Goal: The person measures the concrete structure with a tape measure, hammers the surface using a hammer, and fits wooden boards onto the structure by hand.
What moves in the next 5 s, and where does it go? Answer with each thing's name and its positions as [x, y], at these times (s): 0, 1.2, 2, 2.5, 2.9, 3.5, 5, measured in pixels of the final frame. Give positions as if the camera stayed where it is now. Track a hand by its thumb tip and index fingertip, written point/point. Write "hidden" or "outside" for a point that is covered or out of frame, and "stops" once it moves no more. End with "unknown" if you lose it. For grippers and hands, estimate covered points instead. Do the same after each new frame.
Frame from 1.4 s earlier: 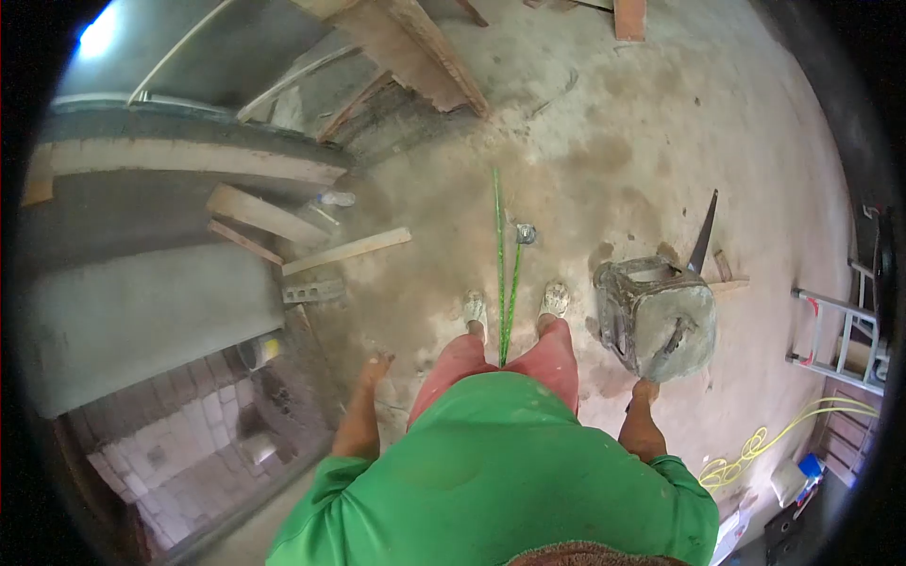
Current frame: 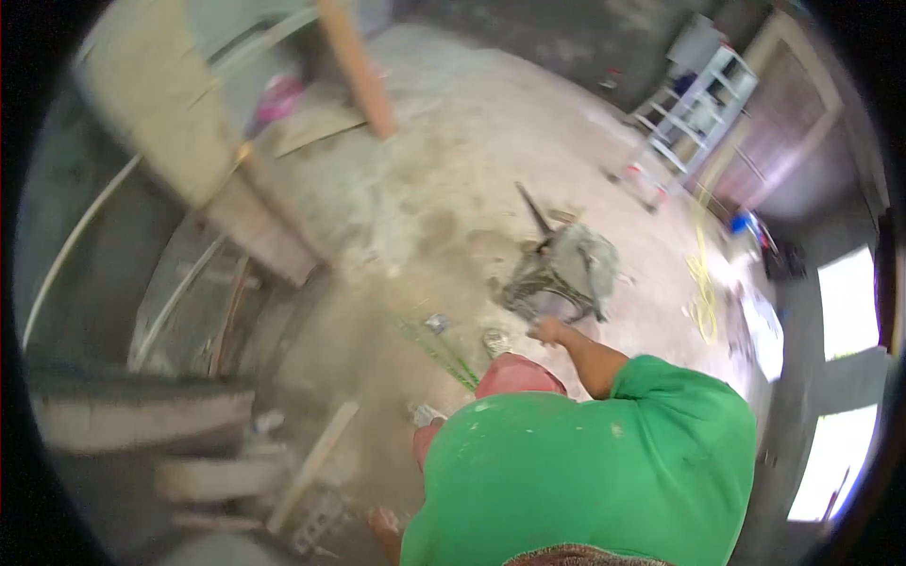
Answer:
long pale wooden plank: [313, 466] [313, 466] [313, 466] [313, 466] [317, 464] [299, 489] [190, 446]
left hand: [390, 503]/[377, 493] [511, 499]/[517, 499] [339, 496]/[349, 493] [317, 457]/[318, 465] [312, 454]/[316, 465] [295, 480]/[308, 485] [199, 452]/[204, 432]
right hand: [527, 333]/[534, 335] [427, 297]/[424, 291] [383, 401]/[388, 392] [359, 424]/[352, 408] [355, 422]/[348, 407] [321, 464]/[311, 446] [414, 432]/[427, 419]

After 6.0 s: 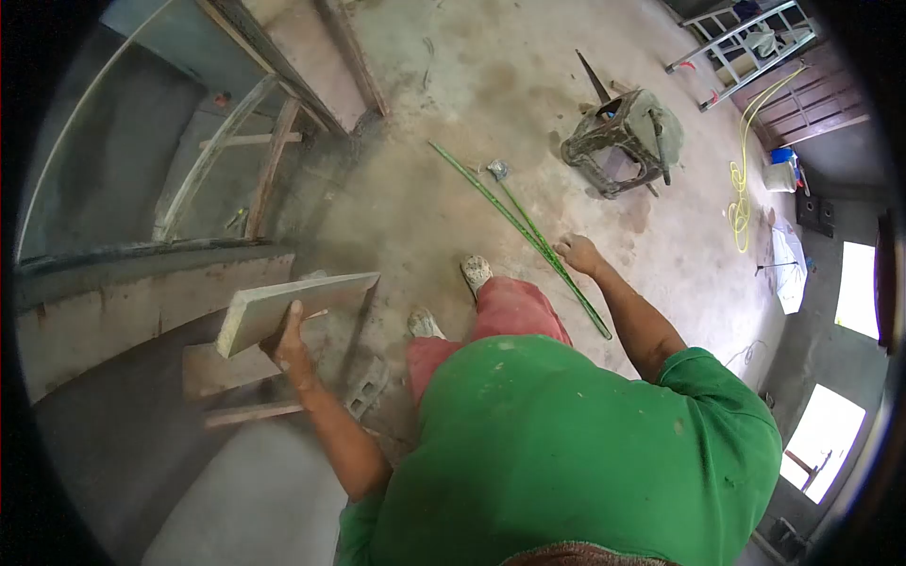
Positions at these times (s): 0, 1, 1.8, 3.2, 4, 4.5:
long pale wooden plank: [294, 304] [233, 293] [228, 286] stops
tape measure with green blade: [497, 168] [497, 168] [497, 168] [500, 176] [549, 164] [582, 68]
plumb bob with string: hidden hidden hidden [481, 147] [461, 106] outside
left hand: [300, 301]/[277, 299] [149, 322]/[153, 326] [340, 309]/[331, 318] [492, 154]/[492, 146] [469, 108]/[459, 108] outside
right hand: [557, 249]/[561, 251] [565, 252]/[566, 252] [519, 220]/[521, 222] [509, 203]/[513, 203] [571, 200]/[578, 208] [601, 84]/[606, 89]

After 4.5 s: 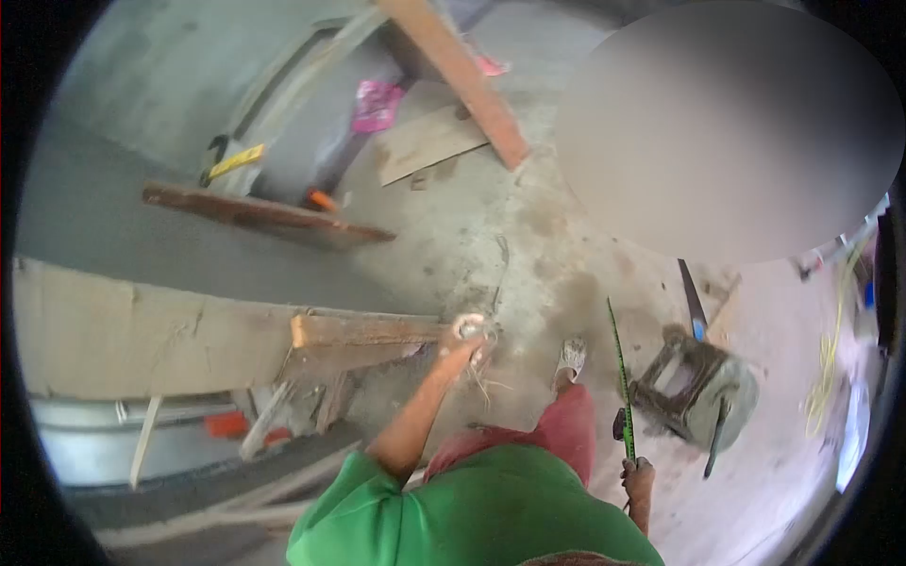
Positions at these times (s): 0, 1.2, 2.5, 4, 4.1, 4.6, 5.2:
tape measure with green blade: [623, 424] [657, 52] outside outside stops
plumb bob with string: [476, 334] outside outside outside outside hidden hidden
wide reddish-brown plywood board: [453, 71] [453, 71] [453, 71] [416, 73] [415, 77] [424, 79] [409, 146]
left hand: [485, 341]/[479, 325] outside outside outside outside outside [623, 103]/[623, 120]
right hand: [629, 460]/[630, 468] [676, 44]/[682, 61] outside outside outside outside [470, 37]/[460, 48]

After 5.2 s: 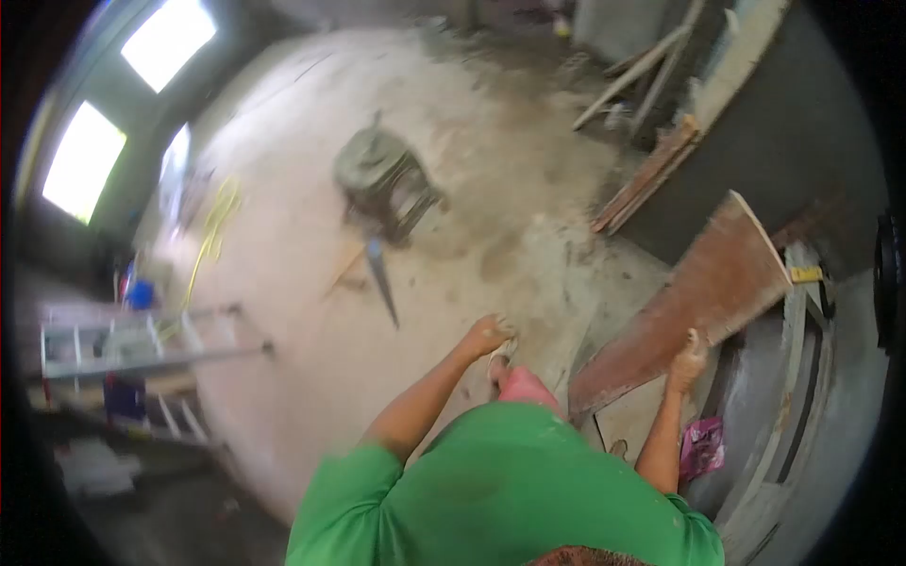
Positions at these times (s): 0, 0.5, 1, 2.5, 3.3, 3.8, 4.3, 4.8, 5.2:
wide reddish-brown plywood board: [687, 314] [662, 163] [644, 82] [783, 91] [767, 15] [736, 11] [741, 50] [748, 53] [735, 52]
left hand: [513, 334]/[512, 320] [540, 138]/[534, 138] [560, 50]/[560, 52] [663, 28]/[681, 31] [718, 28]/[727, 36] [712, 37]/[725, 42] [681, 51]/[709, 65] [693, 64]/[721, 79] [699, 57]/[725, 79]
right hand: [695, 332]/[696, 329] [672, 112]/[670, 134] [618, 3]/[620, 22] outside outside outside outside stops

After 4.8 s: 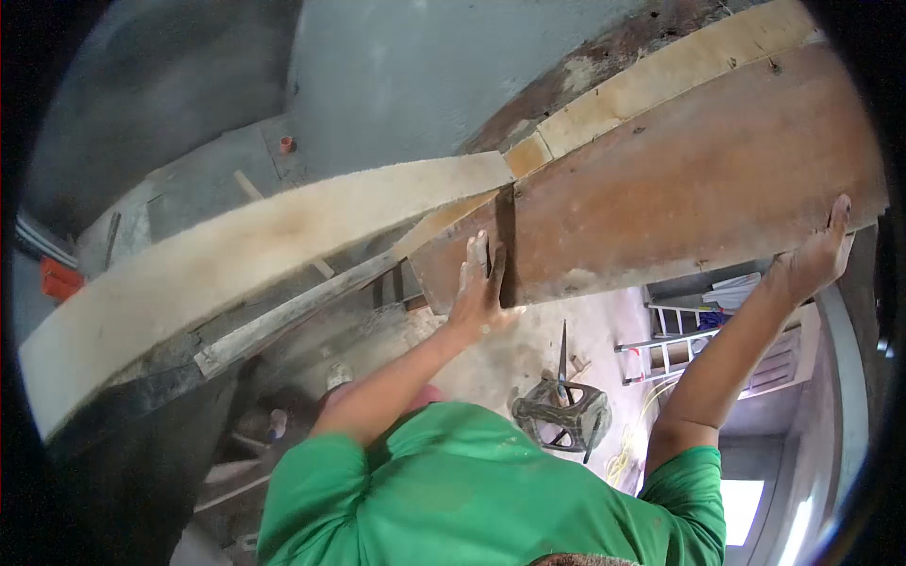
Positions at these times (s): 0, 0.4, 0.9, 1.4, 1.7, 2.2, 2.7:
wide reddish-brown plywood board: [665, 191] [637, 201] [641, 205] [779, 169] [779, 170] [676, 180] [643, 192]
left hand: [522, 313]/[495, 242] [531, 310]/[492, 232] [536, 291]/[496, 221] [544, 284]/[501, 211] [549, 284]/[507, 202] [526, 283]/[497, 212] [515, 278]/[489, 212]
right hand: [841, 195]/[844, 188] [837, 208]/[843, 205] [848, 226]/[859, 229] [847, 203]/[850, 203] [847, 209]/[847, 205] [843, 206]/[839, 210] [799, 204]/[837, 203]

